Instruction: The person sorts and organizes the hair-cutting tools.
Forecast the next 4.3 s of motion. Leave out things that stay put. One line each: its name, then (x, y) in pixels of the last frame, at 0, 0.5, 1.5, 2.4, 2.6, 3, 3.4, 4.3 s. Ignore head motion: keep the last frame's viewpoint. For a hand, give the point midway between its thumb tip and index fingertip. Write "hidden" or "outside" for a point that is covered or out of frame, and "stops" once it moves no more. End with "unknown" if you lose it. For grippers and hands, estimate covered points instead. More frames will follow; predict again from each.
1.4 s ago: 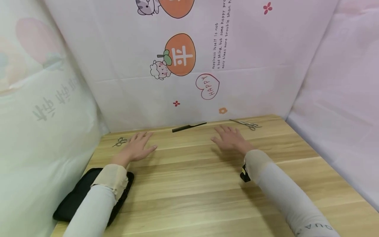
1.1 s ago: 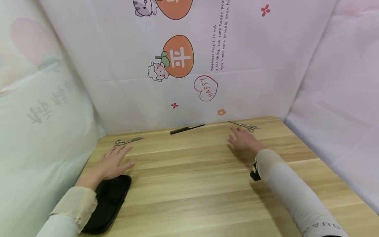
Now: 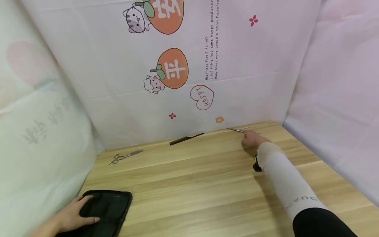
black zippered tool case: (99, 215) (99, 216) (125, 196) (128, 196) (138, 190) (154, 185) (171, 182) (191, 178)
silver hair-cutting scissors: (242, 132) (242, 136) (242, 145) (244, 149) (245, 150) (243, 152) (245, 156) (245, 146)
left hand: (100, 206) (100, 207) (117, 201) (120, 198) (125, 196) (141, 191) (159, 185) (177, 181)
right hand: (249, 138) (250, 142) (250, 147) (251, 147) (251, 148) (249, 151) (250, 153) (253, 151)

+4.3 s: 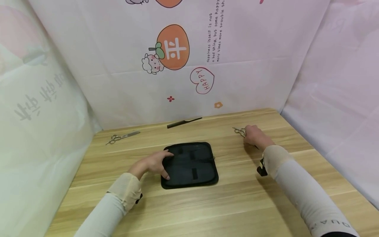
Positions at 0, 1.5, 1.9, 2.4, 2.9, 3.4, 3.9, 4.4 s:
black zippered tool case: (190, 164) (196, 162) (202, 162) stops
silver hair-cutting scissors: (244, 134) (237, 137) (228, 138) (214, 145) (202, 155) (195, 161) (190, 161) (183, 159)
left hand: (175, 166) (182, 164) (187, 163) (189, 160) (197, 157) (198, 164) (192, 165) (184, 163)
right hand: (250, 139) (245, 142) (237, 142) (223, 148) (210, 157) (201, 162) (207, 162) (218, 158)

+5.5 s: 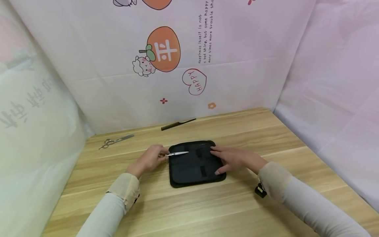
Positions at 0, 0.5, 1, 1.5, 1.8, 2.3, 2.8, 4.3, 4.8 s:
silver hair-cutting scissors: (171, 154) (169, 153) (173, 152) (167, 151) (172, 152) (176, 151) (178, 150) (184, 149) (187, 148)
left hand: (173, 157) (172, 155) (175, 154) (169, 154) (174, 154) (178, 153) (181, 153) (178, 152) (184, 151)

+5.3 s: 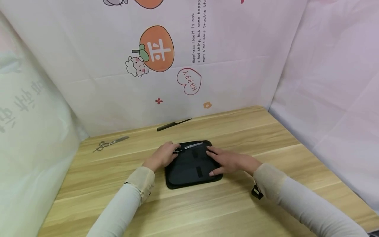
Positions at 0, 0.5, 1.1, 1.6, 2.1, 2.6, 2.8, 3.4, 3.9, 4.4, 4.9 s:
silver thinning shears: (111, 143) (111, 143) (111, 143) (111, 143) (111, 143) (112, 142) (113, 146) (117, 156) (119, 161) (121, 163) (123, 163)
left hand: (183, 151) (178, 150) (175, 155) (155, 152) (121, 145) (116, 147) (115, 149) (118, 158) (121, 163) (124, 165) (128, 165)

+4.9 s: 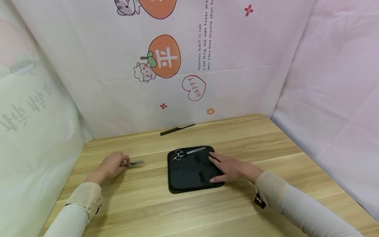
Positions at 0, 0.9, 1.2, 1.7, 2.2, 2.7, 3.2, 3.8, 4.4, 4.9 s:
silver thinning shears: (128, 165) (127, 167) (125, 164) (130, 162) (138, 158) (158, 157) (174, 160) (184, 163) (189, 161) (210, 154)
left hand: (131, 167) (133, 164) (134, 168) (135, 166) (142, 161) (161, 161) (177, 162) (189, 165) (189, 165) (175, 162)

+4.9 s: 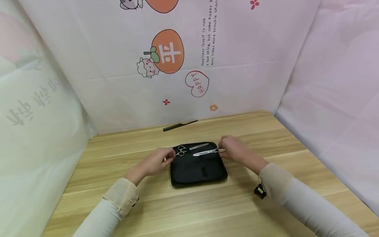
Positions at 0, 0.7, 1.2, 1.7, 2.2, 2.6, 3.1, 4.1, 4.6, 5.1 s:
silver thinning shears: (214, 151) (221, 151) (217, 151) (213, 151) (210, 152) (207, 153) (205, 154) (195, 154) stops
right hand: (223, 153) (232, 153) (227, 154) (224, 154) (221, 153) (221, 153) (219, 155) (206, 156) (204, 153) (203, 153)

